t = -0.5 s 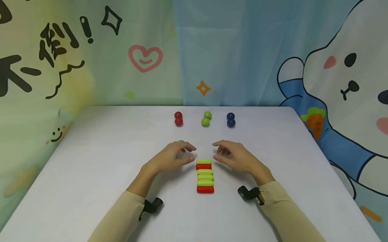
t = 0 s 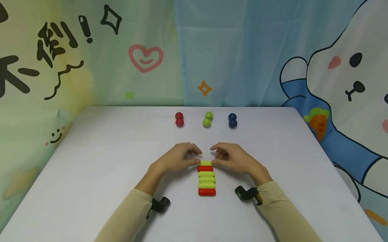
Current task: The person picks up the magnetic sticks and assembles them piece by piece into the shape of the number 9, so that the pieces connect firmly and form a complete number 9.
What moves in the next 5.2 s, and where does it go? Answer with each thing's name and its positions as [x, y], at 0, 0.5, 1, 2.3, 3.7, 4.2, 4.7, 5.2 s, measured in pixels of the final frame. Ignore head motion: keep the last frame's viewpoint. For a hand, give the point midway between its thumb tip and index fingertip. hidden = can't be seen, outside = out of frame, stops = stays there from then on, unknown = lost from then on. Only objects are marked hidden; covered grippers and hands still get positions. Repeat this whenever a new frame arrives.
yellow-green magnetic stick: [206, 163] [205, 163] [204, 160] [204, 151] [205, 143] stops
left hand: [204, 157] [205, 158] [204, 156] [205, 150] [205, 144] stops
right hand: [216, 156] [214, 158] [212, 158] [213, 151] [212, 143] [212, 144] [213, 143] [218, 138]

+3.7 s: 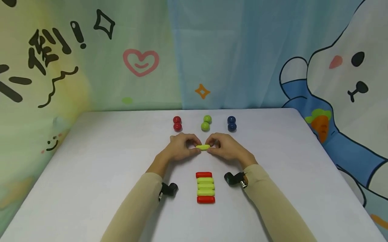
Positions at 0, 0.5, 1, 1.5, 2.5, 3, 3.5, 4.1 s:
right hand: [211, 147] [211, 148] [212, 147] [217, 142] [233, 131] [233, 128] [231, 130] [234, 133]

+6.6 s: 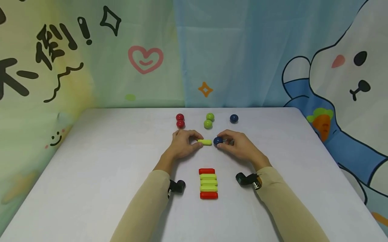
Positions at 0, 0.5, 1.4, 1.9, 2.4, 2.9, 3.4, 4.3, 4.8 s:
left hand: [207, 141] [206, 140] [206, 140] [206, 138] [203, 138] [201, 136] [192, 127] [189, 127] [187, 126]

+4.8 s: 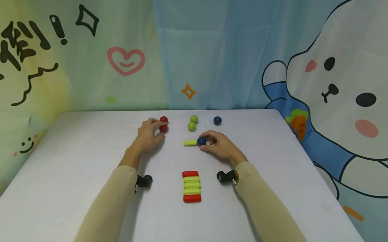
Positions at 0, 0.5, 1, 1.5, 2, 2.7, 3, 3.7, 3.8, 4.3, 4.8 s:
red magnetic ball: [163, 128] [162, 129] [163, 132] [164, 135] [169, 139] [174, 140] [177, 142] stops
left hand: [171, 128] [169, 130] [170, 131] [171, 134] [177, 139] [182, 141] stops

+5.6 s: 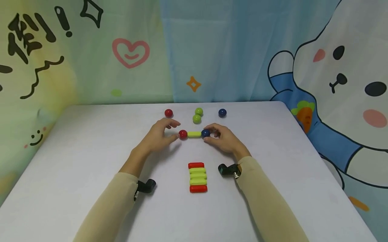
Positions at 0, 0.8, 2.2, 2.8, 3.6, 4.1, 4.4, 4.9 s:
red magnetic stick: [196, 165] [196, 165] [196, 165] [198, 166] [194, 160] [191, 157] [189, 156] [183, 150]
left hand: [184, 130] [189, 138] [203, 155] [203, 160] [201, 161] [199, 157] [198, 157] [193, 151]

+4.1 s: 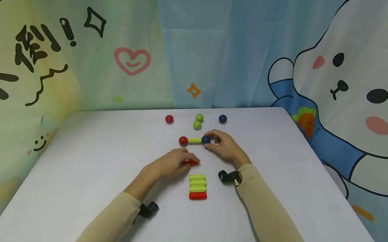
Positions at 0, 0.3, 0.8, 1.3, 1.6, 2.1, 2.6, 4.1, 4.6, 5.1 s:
red magnetic stick: [191, 163] [189, 161] [183, 156] [181, 151] [180, 147] [178, 148] [181, 152] stops
left hand: [199, 163] [198, 163] [193, 157] [190, 152] [188, 149] [185, 149] [189, 152] [189, 151] [185, 147] [183, 142]

